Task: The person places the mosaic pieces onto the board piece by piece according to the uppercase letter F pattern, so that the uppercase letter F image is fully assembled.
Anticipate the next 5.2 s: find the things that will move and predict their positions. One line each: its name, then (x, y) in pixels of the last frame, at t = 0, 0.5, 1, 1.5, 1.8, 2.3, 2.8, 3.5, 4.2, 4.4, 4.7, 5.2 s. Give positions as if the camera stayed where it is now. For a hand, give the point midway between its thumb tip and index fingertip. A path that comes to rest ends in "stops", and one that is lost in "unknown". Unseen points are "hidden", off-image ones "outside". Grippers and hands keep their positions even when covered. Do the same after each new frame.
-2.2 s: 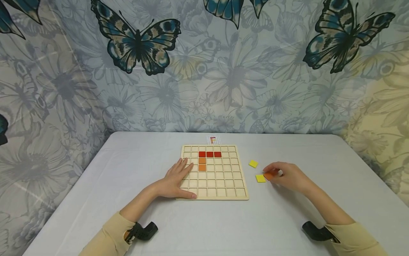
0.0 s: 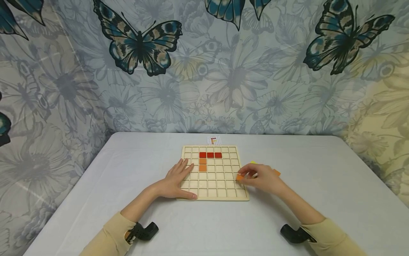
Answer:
orange square tile: (240, 178) (227, 178) (216, 179) (208, 177) (205, 176) stops
right hand: (245, 179) (232, 179) (219, 181) (211, 178) (209, 177) (208, 177) (211, 177) (229, 177) (250, 176) (256, 176) (268, 173) (278, 174)

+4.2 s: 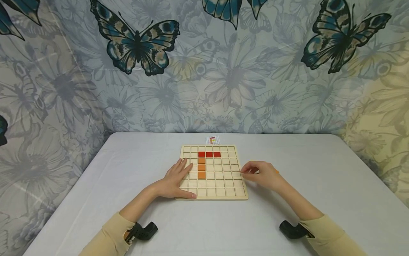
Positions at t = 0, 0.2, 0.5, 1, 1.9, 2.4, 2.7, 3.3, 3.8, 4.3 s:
orange square tile: hidden hidden hidden (273, 172) (271, 172) (262, 173) (254, 175) (244, 177) (233, 179) (223, 182)
right hand: (248, 175) (255, 175) (267, 172) (276, 173) (275, 172) (267, 172) (259, 174) (248, 178) (238, 180) (228, 183)

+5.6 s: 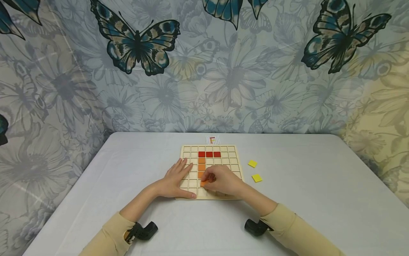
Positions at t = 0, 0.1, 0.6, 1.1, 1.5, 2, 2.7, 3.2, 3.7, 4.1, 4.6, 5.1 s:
yellow square tile: (252, 164) (252, 164) (252, 164) (252, 164) (252, 164) (252, 164) (252, 163) (252, 163) (249, 163) (242, 164) (233, 166) (223, 167)
right hand: (208, 185) (208, 185) (207, 185) (213, 182) (224, 176) (245, 165) (258, 164) (259, 164) (256, 164) (248, 165) (239, 167) (230, 168)

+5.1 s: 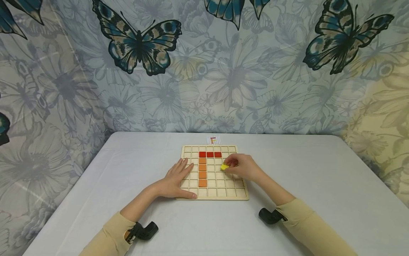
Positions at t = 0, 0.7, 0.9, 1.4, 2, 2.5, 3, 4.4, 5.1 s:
yellow square tile: (224, 167) (213, 167) stops
yellow square tile: (259, 178) (259, 178) (259, 178) (259, 178) (259, 178) (259, 178) (259, 178) (255, 176) (252, 173)
right hand: (231, 168) (218, 169) (217, 169) (219, 167) (232, 168) (244, 170) (257, 173) (261, 178) (259, 176)

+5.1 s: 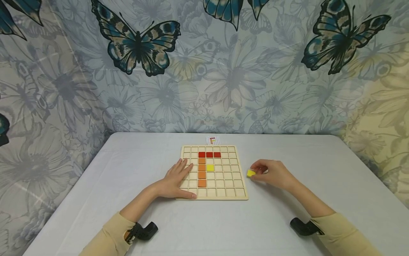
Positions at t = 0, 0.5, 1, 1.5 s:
yellow square tile: (251, 173) (241, 171) (232, 168) (224, 167)
right hand: (258, 175) (248, 172) (238, 170) (230, 169)

